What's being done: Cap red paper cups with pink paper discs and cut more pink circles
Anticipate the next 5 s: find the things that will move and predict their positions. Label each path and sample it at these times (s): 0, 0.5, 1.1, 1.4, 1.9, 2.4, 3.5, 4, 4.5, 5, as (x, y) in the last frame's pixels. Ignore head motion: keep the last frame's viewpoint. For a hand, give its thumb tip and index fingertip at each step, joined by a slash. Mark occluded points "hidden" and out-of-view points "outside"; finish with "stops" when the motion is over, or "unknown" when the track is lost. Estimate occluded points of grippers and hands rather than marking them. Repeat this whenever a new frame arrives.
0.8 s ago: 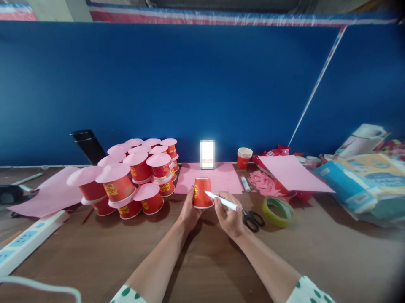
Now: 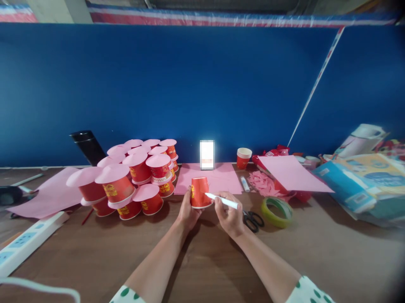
red paper cup: (201, 193) (200, 192) (201, 193) (199, 194) (199, 192) (201, 191) (202, 192) (203, 192) (206, 195) (209, 196)
left hand: (193, 187)/(201, 188) (193, 187)/(200, 189) (192, 187)/(200, 190) (190, 186)/(201, 189) (192, 187)/(199, 186) (195, 187)/(202, 184) (193, 185)/(203, 187) (194, 186)/(203, 188) (197, 188)/(206, 192) (201, 189)/(209, 192)
right hand: (218, 199)/(214, 198) (219, 198)/(215, 200) (219, 198)/(215, 198) (217, 199)/(213, 200) (221, 195)/(215, 190) (222, 197)/(218, 186) (217, 199)/(213, 194) (217, 199)/(212, 195) (219, 197)/(215, 193) (221, 196)/(216, 192)

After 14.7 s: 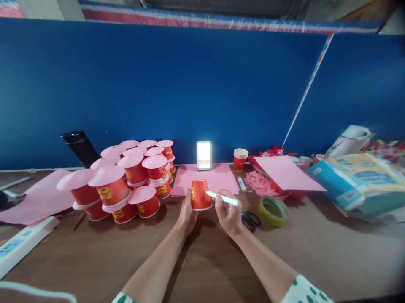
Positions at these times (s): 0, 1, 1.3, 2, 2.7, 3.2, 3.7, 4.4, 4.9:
left hand: (192, 188)/(199, 191) (192, 189)/(200, 191) (193, 189)/(201, 191) (193, 188)/(201, 191) (192, 189)/(201, 193) (192, 188)/(200, 191) (188, 188)/(198, 186) (194, 191)/(193, 183) (199, 194)/(190, 184)
right hand: (218, 196)/(214, 196) (216, 200)/(211, 199) (215, 199)/(211, 199) (216, 199)/(211, 199) (215, 199)/(211, 201) (222, 195)/(217, 194) (215, 196)/(211, 187) stops

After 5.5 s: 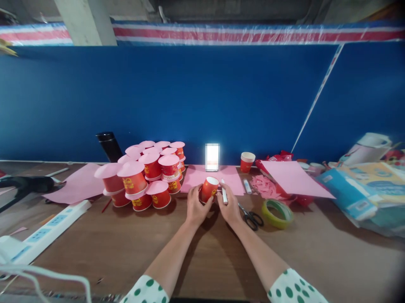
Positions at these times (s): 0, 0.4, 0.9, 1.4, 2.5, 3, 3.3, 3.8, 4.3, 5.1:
left hand: (212, 197)/(204, 185) (215, 200)/(208, 185) (200, 190)/(199, 184) (204, 190)/(205, 187) stops

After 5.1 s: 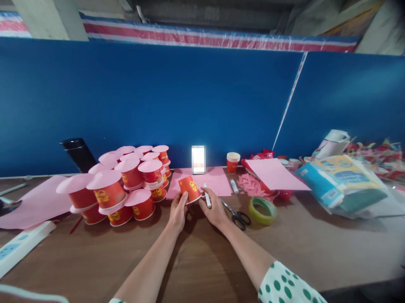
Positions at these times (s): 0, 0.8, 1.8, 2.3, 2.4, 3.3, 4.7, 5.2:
left hand: (187, 193)/(188, 191) (189, 194)/(187, 190) (193, 195)/(184, 186) (194, 196)/(184, 186) (195, 196)/(185, 186) (195, 196)/(184, 187) (196, 203)/(188, 189) (195, 203)/(188, 189)

